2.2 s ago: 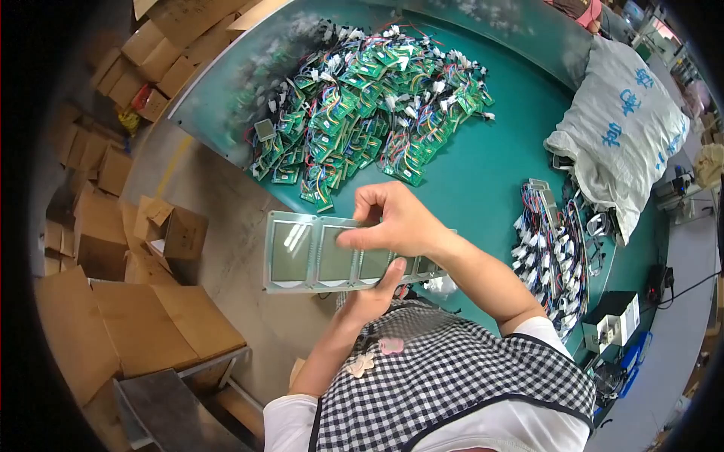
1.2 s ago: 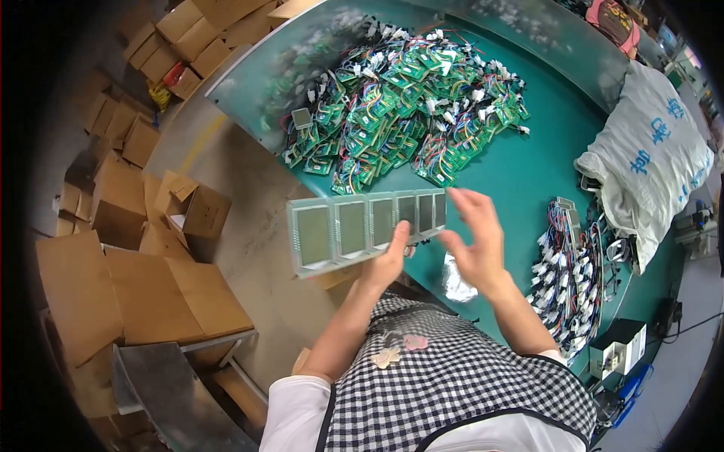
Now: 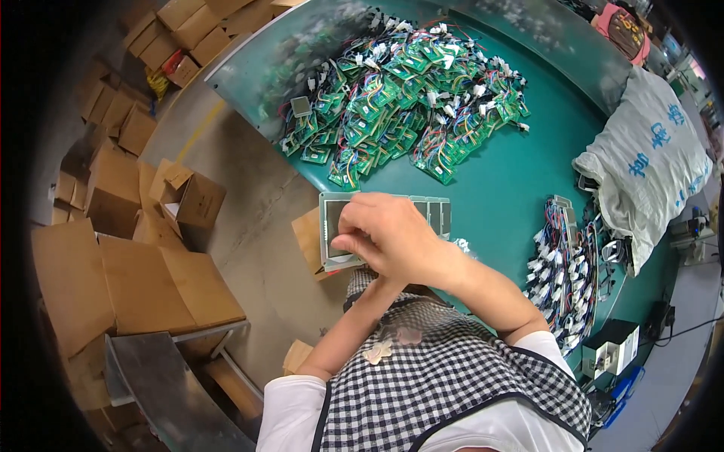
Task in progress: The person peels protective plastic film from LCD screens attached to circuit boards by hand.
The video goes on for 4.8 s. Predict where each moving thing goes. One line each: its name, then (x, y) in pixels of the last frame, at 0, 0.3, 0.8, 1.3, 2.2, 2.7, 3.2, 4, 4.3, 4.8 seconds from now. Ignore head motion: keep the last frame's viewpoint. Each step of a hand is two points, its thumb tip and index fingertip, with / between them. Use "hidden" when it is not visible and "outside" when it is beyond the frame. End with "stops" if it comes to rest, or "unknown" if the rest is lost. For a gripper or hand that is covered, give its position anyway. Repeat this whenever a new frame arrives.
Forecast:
circuit board strip with LCD screens and wires: (385, 228) (383, 226) (382, 225) (348, 216) (407, 241) (407, 223) (418, 243) (413, 222) (426, 216) (428, 187)
left hand: (427, 220)/(425, 216) (428, 217)/(426, 215) (425, 232)/(422, 232) (370, 215)/(373, 225) (336, 256)/(358, 234) (370, 244)/(365, 223) (388, 256)/(381, 238) (390, 235)/(381, 218) (398, 226)/(394, 212) (394, 198)/(386, 186)
right hand: (334, 255)/(359, 234) (359, 259)/(372, 233) (356, 236)/(369, 221) (477, 209)/(481, 209) (475, 239)/(473, 208) (466, 215)/(465, 206) (458, 232)/(462, 219) (451, 226)/(452, 204) (444, 215)/(444, 189) (453, 185)/(451, 164)

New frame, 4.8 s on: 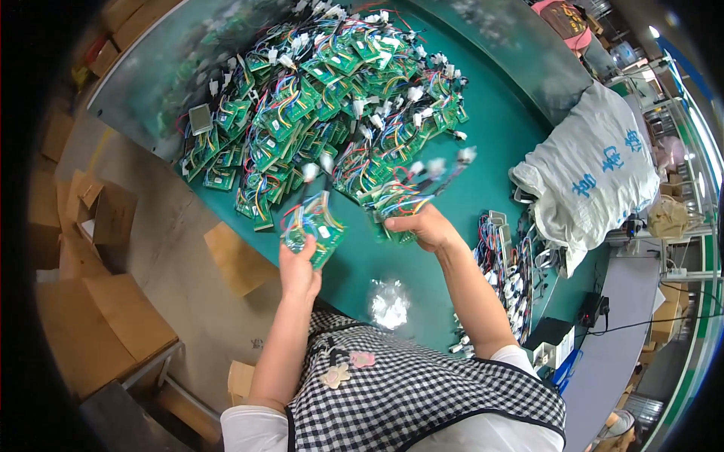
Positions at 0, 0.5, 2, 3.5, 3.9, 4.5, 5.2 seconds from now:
circuit board strip with LCD screens and wires: (353, 224) (397, 145) hidden hidden hidden hidden hidden
circuit board strip with LCD screens and wires: hidden hidden (536, 273) (317, 283) (313, 291) (310, 296) (355, 313)
left hand: (314, 237)/(303, 221) (381, 161)/(368, 145) (408, 286)/(414, 268) (366, 310)/(363, 316) (370, 314)/(358, 300) (364, 315)/(344, 288) (380, 345)/(371, 307)
right hand: (384, 226)/(380, 195) (389, 164)/(392, 137) (532, 298)/(540, 291) (335, 349)/(363, 313) (339, 330)/(356, 314) (350, 312)/(354, 297) (380, 297)/(370, 283)

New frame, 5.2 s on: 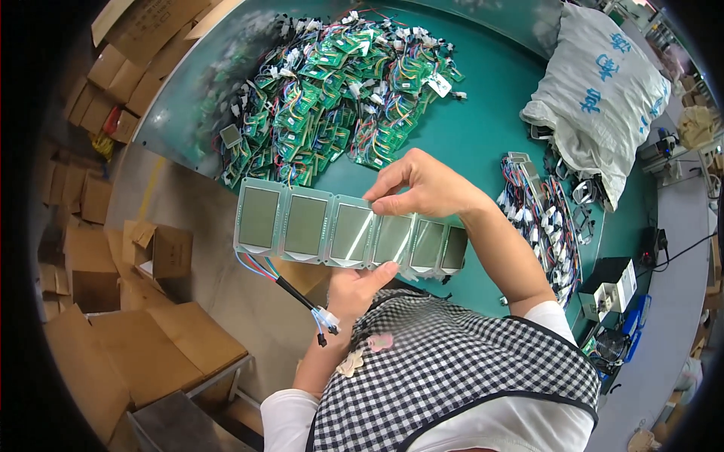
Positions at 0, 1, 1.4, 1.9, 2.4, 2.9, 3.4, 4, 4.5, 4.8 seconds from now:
circuit board strip with LCD screens and wires: (362, 233) (364, 234) (364, 234) (363, 238) (360, 236) (355, 240) (310, 226) (304, 216) (313, 230) (321, 239)
left hand: (393, 266)/(381, 232) (393, 270)/(384, 235) (394, 271)/(385, 239) (393, 273)/(388, 245) (390, 271)/(385, 245) (319, 243)/(343, 205) (300, 251)/(310, 195) (255, 243)/(272, 197) (310, 238)/(311, 196) (307, 247)/(317, 205)
right hand: (377, 210)/(369, 202) (377, 212)/(371, 203) (376, 215)/(368, 205) (375, 214)/(369, 208) (363, 219)/(364, 212) (357, 229)/(372, 213) (338, 216)/(333, 177) (420, 241)/(424, 246) (395, 230)/(396, 175) (365, 230)/(353, 201)

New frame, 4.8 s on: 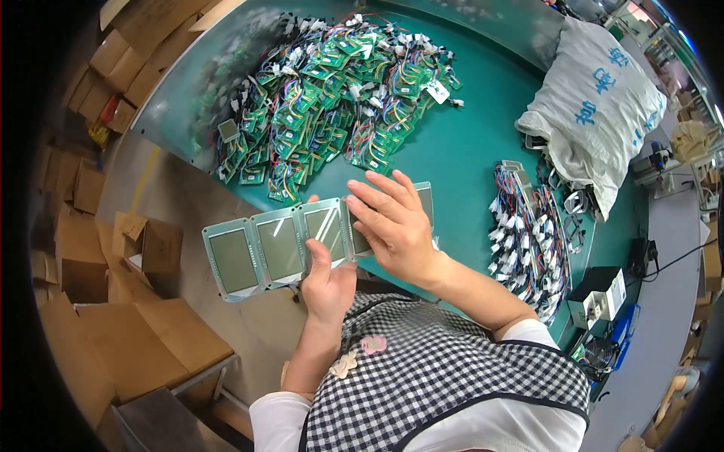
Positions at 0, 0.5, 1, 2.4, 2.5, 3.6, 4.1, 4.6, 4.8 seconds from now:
left hand: (303, 242)/(313, 202) (298, 240)/(308, 199) (295, 238)/(309, 199) (282, 238)/(296, 201) (281, 239)/(295, 202) unknown
right hand: (360, 229)/(350, 199) (371, 218)/(373, 197) (350, 253)/(371, 236) (393, 229)/(405, 218) (398, 221)/(408, 210) (391, 225)/(392, 208) (403, 226)/(394, 215) stops

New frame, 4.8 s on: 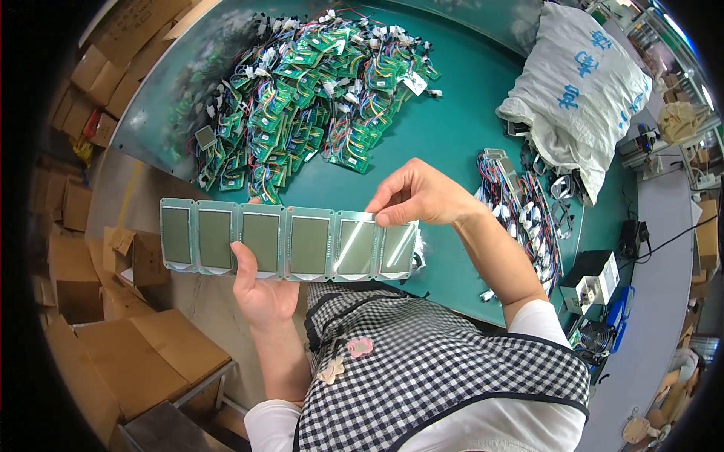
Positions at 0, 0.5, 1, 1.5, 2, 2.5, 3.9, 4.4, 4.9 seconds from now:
circuit board strip with LCD screens and wires: (286, 243) (286, 242) (283, 244) (284, 238) (277, 234) (264, 228) (267, 234) (283, 226) (283, 229)
left hand: (230, 245)/(256, 202) (231, 245)/(255, 203) (230, 252)/(251, 207) (236, 259)/(247, 212) (237, 255)/(241, 211) (216, 246)/(224, 205) (214, 255)/(224, 212) unknown
right hand: (380, 225)/(370, 214) (381, 227)/(371, 215) (368, 219)/(367, 213) (361, 216)/(375, 186) (359, 228)/(360, 226) (420, 234)/(426, 225) (391, 206)/(397, 203) (396, 220)/(385, 221) (399, 221)/(386, 217)

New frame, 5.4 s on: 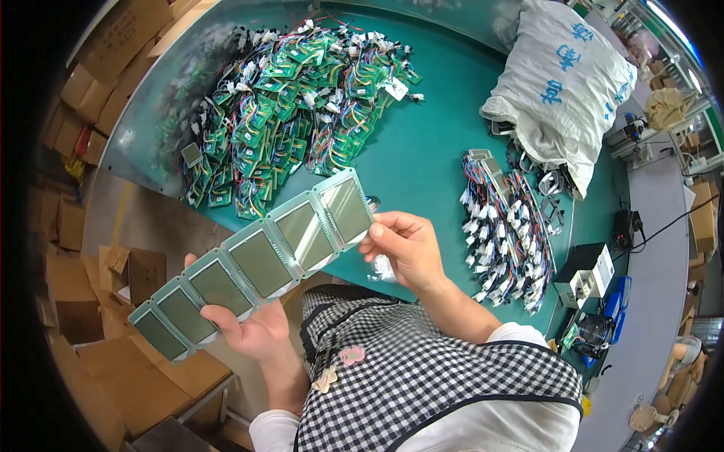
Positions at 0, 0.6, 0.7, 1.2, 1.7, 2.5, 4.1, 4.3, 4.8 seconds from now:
circuit board strip with LCD screens and wires: (262, 258) (265, 254) (265, 255) (264, 272) (270, 271) (269, 260) (314, 247) (313, 247) (306, 242)
right hand: (379, 227)/(368, 221) (382, 230)/(369, 230) (381, 230)/(370, 231) (375, 220)/(373, 225) (348, 208)/(371, 213) (347, 213)/(358, 220) (274, 294)/(290, 260) (280, 279)/(288, 258) (288, 271)/(295, 250)

